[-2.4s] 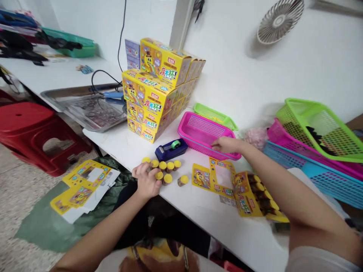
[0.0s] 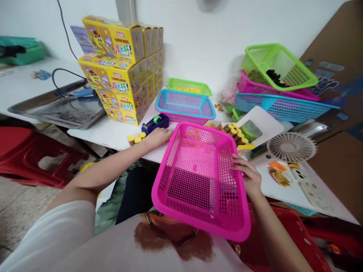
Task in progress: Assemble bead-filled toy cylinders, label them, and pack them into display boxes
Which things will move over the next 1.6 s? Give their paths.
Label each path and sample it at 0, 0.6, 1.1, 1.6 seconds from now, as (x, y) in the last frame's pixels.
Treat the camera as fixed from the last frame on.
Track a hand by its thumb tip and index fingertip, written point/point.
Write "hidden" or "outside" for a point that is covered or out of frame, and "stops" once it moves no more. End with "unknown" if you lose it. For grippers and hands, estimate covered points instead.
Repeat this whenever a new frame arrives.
pink plastic basket: (201, 178) (201, 175) (199, 170) (200, 172)
yellow-capped toy cylinder: (173, 131) (176, 117) (199, 145) (199, 145)
yellow-capped toy cylinder: (168, 134) (164, 124) (183, 146) (183, 146)
yellow-capped toy cylinder: (153, 135) (153, 135) (153, 135) (150, 143)
left hand: (169, 139)/(172, 137) (173, 124)/(176, 116) (162, 128)/(164, 125) (156, 147)/(155, 135)
right hand: (232, 172)/(231, 171) (228, 167)/(227, 167) (222, 162)/(218, 161) (222, 161)/(218, 161)

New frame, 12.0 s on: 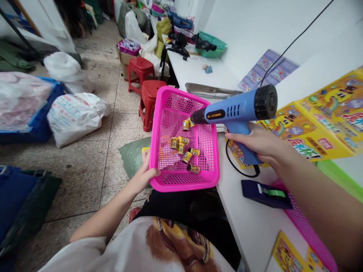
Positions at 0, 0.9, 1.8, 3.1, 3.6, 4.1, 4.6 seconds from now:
blue heat gun: (238, 112) (240, 120) (236, 123) hidden (230, 131) (231, 135) hidden
right hand: (225, 135)/(230, 131) (227, 143)/(230, 142) (229, 148)/(232, 146) unknown

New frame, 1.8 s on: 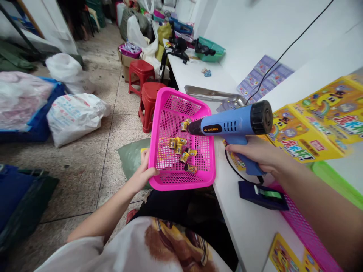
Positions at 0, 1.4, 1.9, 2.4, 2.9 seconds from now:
blue heat gun: (233, 125) hidden (227, 133) (228, 136) hidden

